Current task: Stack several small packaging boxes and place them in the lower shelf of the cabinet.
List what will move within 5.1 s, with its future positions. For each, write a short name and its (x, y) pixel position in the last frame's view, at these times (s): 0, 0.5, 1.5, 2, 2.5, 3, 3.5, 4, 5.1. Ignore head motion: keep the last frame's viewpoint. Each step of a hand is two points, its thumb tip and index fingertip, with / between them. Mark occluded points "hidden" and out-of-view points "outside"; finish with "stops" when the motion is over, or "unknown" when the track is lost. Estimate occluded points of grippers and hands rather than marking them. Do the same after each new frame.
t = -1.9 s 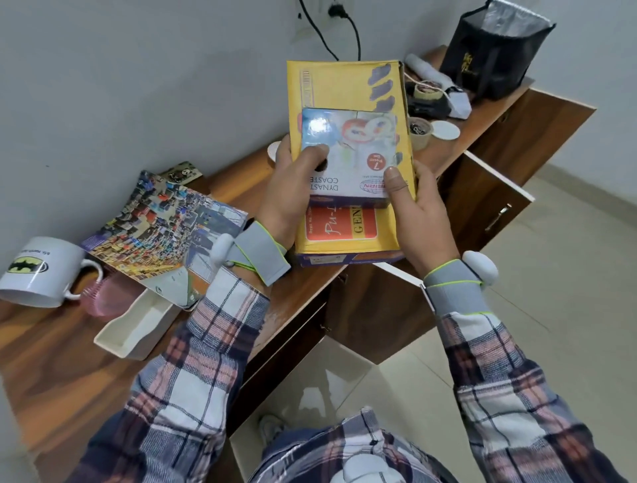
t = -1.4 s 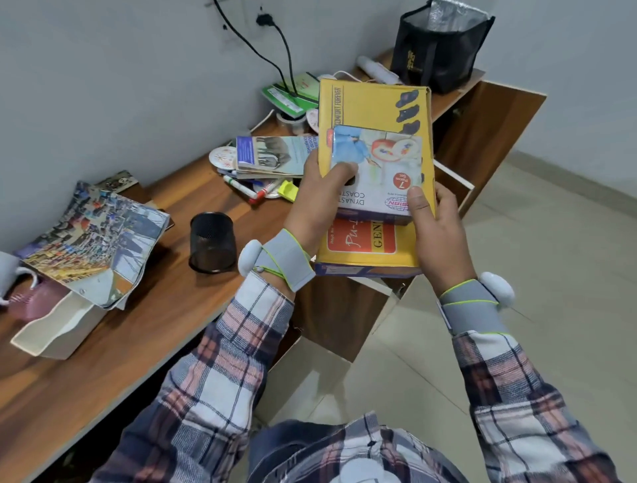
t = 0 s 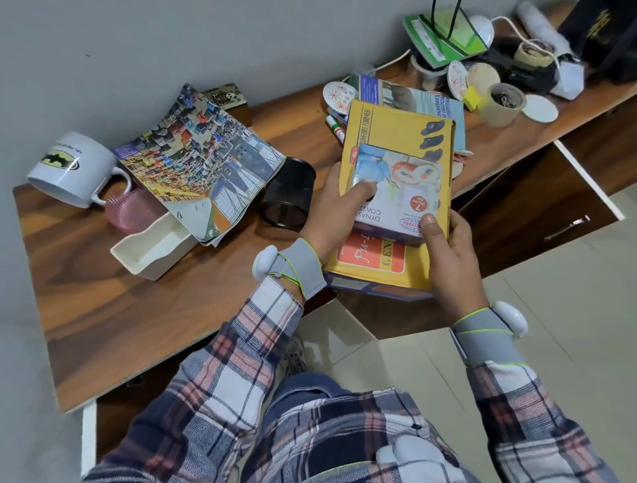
stack of yellow shoe box and small coaster box: (392, 197) (387, 217) (357, 185) (347, 154) (366, 168) (479, 247) (597, 253) (628, 193) outside
left hand: (373, 190)/(368, 172) (367, 211)/(362, 187) (329, 167)/(327, 157) (321, 138)/(323, 130) (343, 158)/(340, 145) (462, 237)/(448, 210) (580, 237)/(564, 216) (616, 178)/(591, 166) outside
right hand: (429, 215)/(443, 206) (430, 232)/(439, 216) (390, 191)/(408, 178) (378, 164)/(400, 155) (410, 193)/(426, 177) (538, 283)/(527, 249) outside outside outside

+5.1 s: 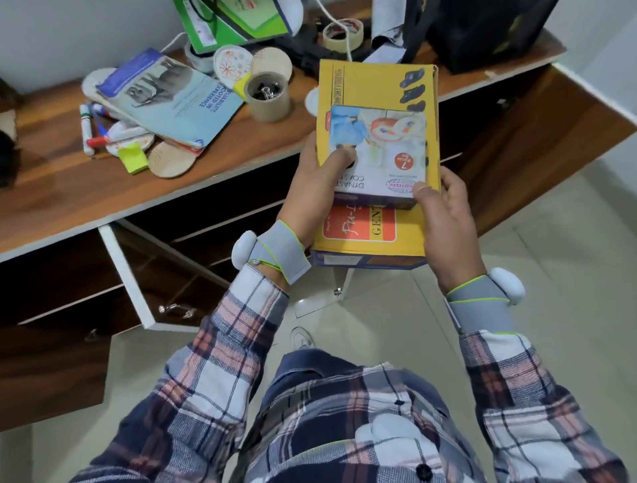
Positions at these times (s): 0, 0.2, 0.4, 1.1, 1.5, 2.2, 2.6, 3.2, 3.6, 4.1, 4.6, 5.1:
stack of yellow shoe box and small coaster box: (376, 162) (429, 152) (545, 150) (600, 165) (515, 149) (479, 175) (450, 198) (421, 216) (416, 215) (415, 204) (415, 195) (412, 185)
left hand: (350, 156)/(345, 138) (413, 145)/(400, 131) (491, 148)/(476, 135) (508, 166)/(466, 174) (457, 163)/(430, 174) (428, 198)/(423, 209) (410, 216)/(408, 226) (383, 235)/(387, 241) (381, 236)/(380, 237) (381, 222)/(382, 224) (384, 214)/(382, 216) (386, 202)/(381, 205)
right hand: (420, 186)/(427, 169) (481, 175)/(480, 160) (560, 171)/(549, 159) (567, 183)/(560, 180) (506, 171)/(504, 174) (461, 201)/(460, 210) (434, 222)/(435, 230) (407, 239)/(411, 243) (404, 241)/(411, 241) (400, 233)/(408, 229) (398, 219)/(411, 217) (394, 207)/(399, 206)

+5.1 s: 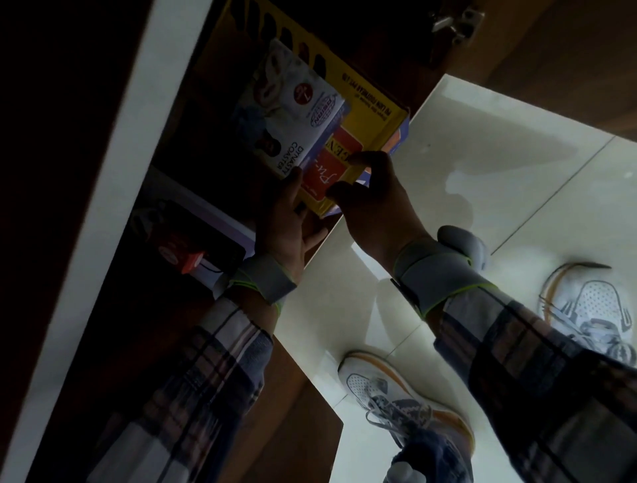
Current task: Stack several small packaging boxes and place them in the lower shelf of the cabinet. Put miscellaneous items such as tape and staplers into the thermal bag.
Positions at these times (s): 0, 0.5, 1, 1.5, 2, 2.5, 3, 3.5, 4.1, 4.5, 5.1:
stack of yellow shoe box and small coaster box: (304, 105) (305, 73) (292, 126) (292, 126) (292, 126) (292, 126) (292, 126) (292, 126) (292, 126) hidden hidden
left hand: (296, 175)/(299, 174) (288, 158)/(295, 149) (347, 248)/(367, 247) (400, 393)/(430, 393) unknown
right hand: (328, 185)/(349, 157) (319, 167)/(323, 148) (346, 258)/(339, 248) (413, 420)/(396, 411) unknown

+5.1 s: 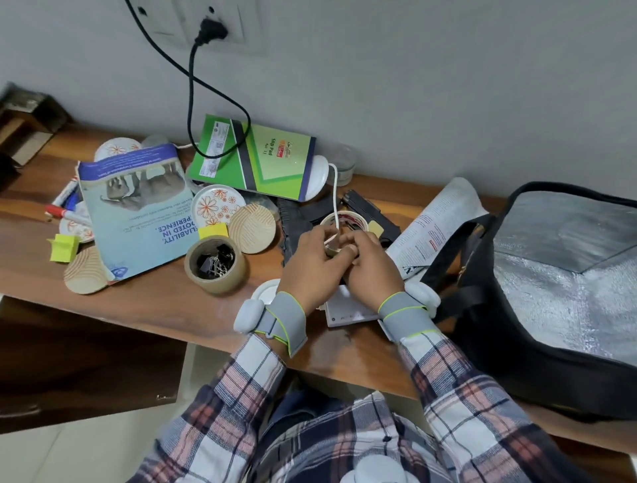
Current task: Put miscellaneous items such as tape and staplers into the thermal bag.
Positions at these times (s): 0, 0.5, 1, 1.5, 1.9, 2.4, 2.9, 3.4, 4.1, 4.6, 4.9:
cream masking tape roll: (344, 226) (361, 230) (441, 188) (544, 254) (544, 268) (544, 284) stops
green slip pad: (253, 158) (253, 158) (253, 158) (253, 158) (253, 158) (253, 158) (253, 158) (251, 156) (270, 159) (292, 177) (301, 223)
left hand: (356, 246)/(343, 234) (355, 230)/(345, 219) (455, 206)/(440, 179) (579, 262)/(571, 228) (500, 232)/(487, 210) (334, 224)/(338, 219) (293, 218)/(279, 199) (278, 188)/(260, 183) (281, 186)/(277, 172) (309, 211)/(304, 201) (292, 243)/(294, 239)
right hand: (345, 259)/(339, 244) (357, 248)/(352, 241) (451, 226)/(441, 205) (570, 282)/(586, 252) (498, 247)/(496, 226) (343, 236)/(327, 218) (299, 229)/(289, 213) (284, 198)/(282, 186) (298, 188)/(292, 171) (321, 202)/(319, 196) (320, 230)/(327, 212)

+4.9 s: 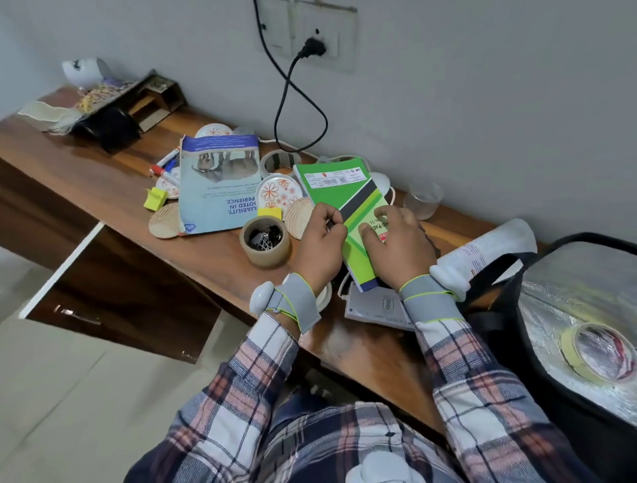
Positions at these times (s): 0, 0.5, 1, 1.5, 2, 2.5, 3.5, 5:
green slip pad: (350, 217) (286, 238) (221, 210) (226, 188) stops
gray tape roll: (281, 165) (281, 165) (281, 165) (281, 165) (281, 165) (286, 157) (267, 143) outside
left hand: (337, 230)/(340, 225) (254, 251)/(259, 247) (197, 216)/(184, 203) (207, 192)/(200, 179) (261, 180)/(262, 164) (272, 175)/(280, 167) (269, 147)/(258, 136) outside
right hand: (365, 226)/(376, 214) (307, 249)/(309, 227) (226, 223)/(229, 201) (227, 199)/(234, 179) (272, 174)/(277, 162) (279, 174)/(287, 174) (280, 147)/(291, 157) outside

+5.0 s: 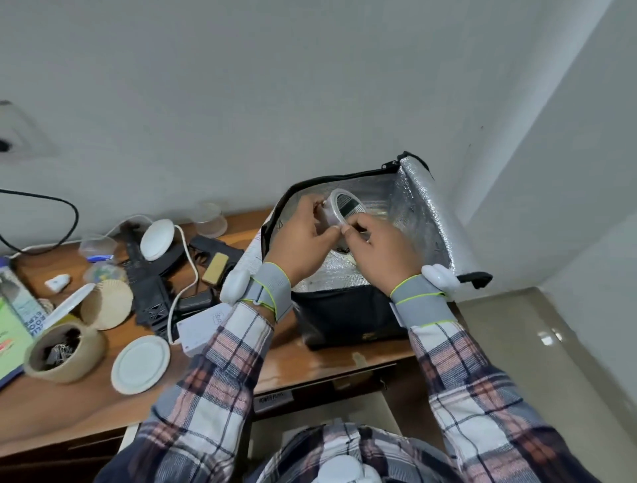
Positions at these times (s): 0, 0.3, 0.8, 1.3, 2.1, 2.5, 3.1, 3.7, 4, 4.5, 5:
gray tape roll: (341, 213) hidden hidden hidden hidden hidden (317, 259) stops
small clear plastic cup with blue stapler: (98, 248) (98, 248) (98, 248) (98, 248) (91, 244) (99, 237) (122, 204) (312, 206) hidden hidden hidden
left hand: (339, 225)/(325, 202) (298, 230)/(290, 202) (169, 264)/(165, 243) (59, 298)/(44, 285) (95, 259)/(84, 256) (95, 247)/(86, 244) (122, 220)/(106, 210) (308, 231)/(298, 203) (303, 248)/(287, 214) (163, 286)/(143, 266) (58, 309)/(37, 297)
right hand: (345, 228)/(344, 232) (313, 227)/(308, 219) (162, 252)/(154, 249) (64, 293)/(65, 293) (91, 252)/(87, 230) (100, 241)/(100, 221) (126, 214)/(126, 185) (310, 227)/(323, 193) (315, 245)/(318, 227) (158, 271)/(154, 260) (70, 293)/(71, 279)

